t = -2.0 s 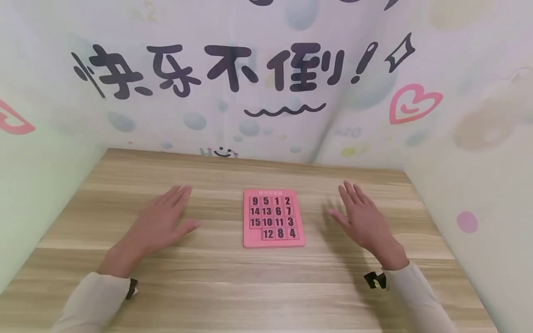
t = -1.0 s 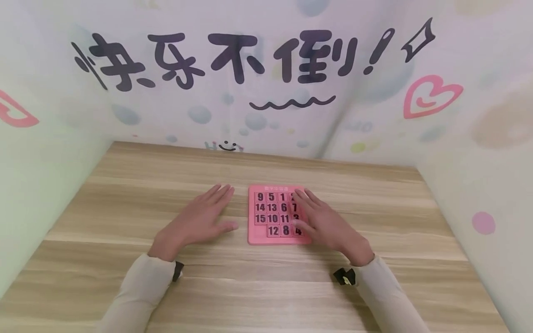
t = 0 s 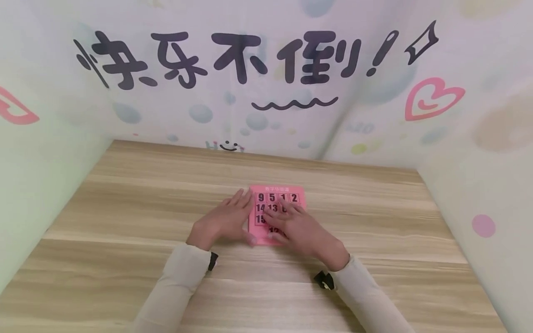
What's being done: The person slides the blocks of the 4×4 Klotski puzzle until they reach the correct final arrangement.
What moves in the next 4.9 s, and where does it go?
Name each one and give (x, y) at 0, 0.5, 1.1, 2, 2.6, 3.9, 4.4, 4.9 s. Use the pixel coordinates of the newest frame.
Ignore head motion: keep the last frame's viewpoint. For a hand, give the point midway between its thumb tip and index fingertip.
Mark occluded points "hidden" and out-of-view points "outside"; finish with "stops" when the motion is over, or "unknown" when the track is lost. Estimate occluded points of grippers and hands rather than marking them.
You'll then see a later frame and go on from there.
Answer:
pink number 15 tile: (261, 219) (261, 220) (261, 219) (260, 221) (260, 224) (260, 229) stops
right hand: (264, 225) (260, 230) (260, 230) (259, 234) (259, 237) (259, 241) (259, 220) (257, 219)

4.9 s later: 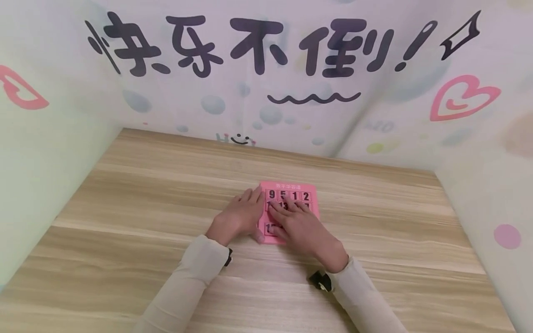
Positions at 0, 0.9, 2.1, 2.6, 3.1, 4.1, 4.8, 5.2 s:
pink number 14 tile: (272, 206) (272, 211) (272, 216) stops
right hand: (268, 218) (268, 223) (267, 230) (280, 219) (280, 220) (278, 219) (274, 223) (273, 227)

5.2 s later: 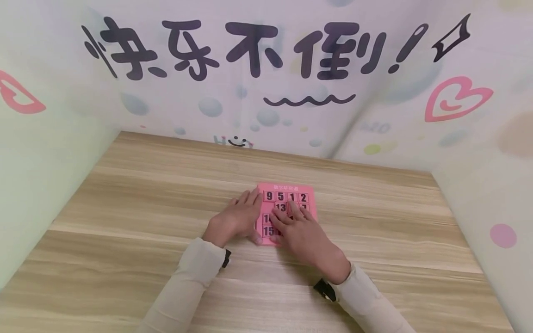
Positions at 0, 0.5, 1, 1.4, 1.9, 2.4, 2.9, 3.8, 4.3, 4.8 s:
pink number 13 tile: (281, 208) (281, 208) (278, 208) (275, 208) (272, 207) stops
right hand: (270, 228) (279, 219) (275, 219) (273, 220) (271, 219) (268, 219) (268, 220) (291, 218) (288, 221) (285, 220)

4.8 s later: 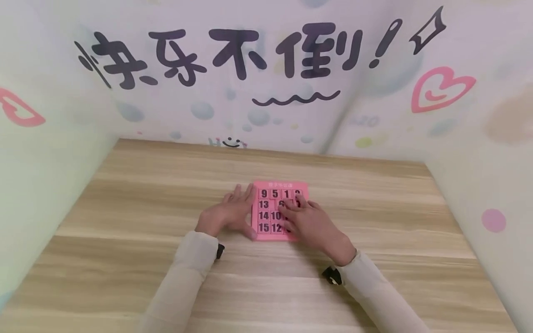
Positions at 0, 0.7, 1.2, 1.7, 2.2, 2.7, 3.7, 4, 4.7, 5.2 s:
pink number 7 tile: (298, 204) hidden hidden hidden (298, 205) (297, 205) (289, 204) stops
right hand: (278, 216) (272, 216) (273, 217) (283, 209) (296, 214) (293, 214) (283, 213) (282, 214) (288, 211) (303, 222)

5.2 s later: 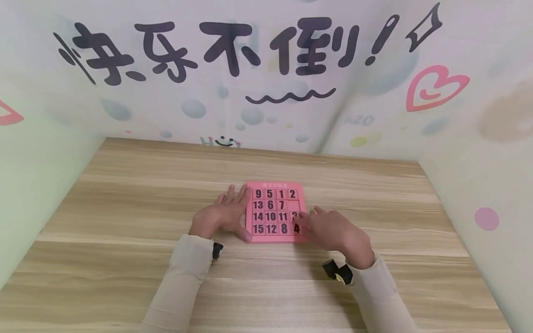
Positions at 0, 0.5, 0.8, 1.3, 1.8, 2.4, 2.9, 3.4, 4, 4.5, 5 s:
pink number 3 tile: (295, 216) (295, 215) (295, 213) (295, 210) (294, 208) stops
pink number 4 tile: (297, 228) (297, 228) (297, 228) (297, 228) (297, 228) (297, 228) (296, 228) (297, 227) (296, 223) (295, 218) (295, 216)
right hand: (298, 223) (295, 227) (295, 225) (294, 221) (294, 220) (294, 216) (298, 230) (302, 242) (296, 235) (295, 229) (294, 224)

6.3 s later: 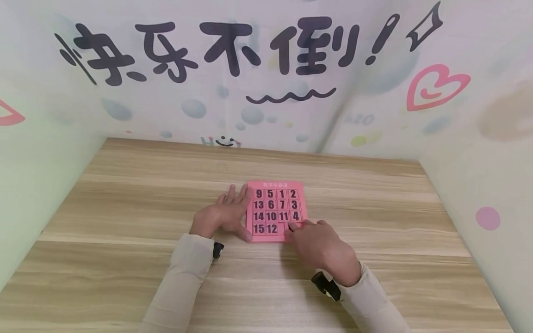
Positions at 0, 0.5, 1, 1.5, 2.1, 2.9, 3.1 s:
pink number 12 tile: (272, 228) (272, 228) (272, 228) (272, 229) (276, 229) (285, 228) (285, 228)
right hand: (291, 239) (295, 235) (284, 233) (270, 242) (271, 244) (279, 243) (280, 243)

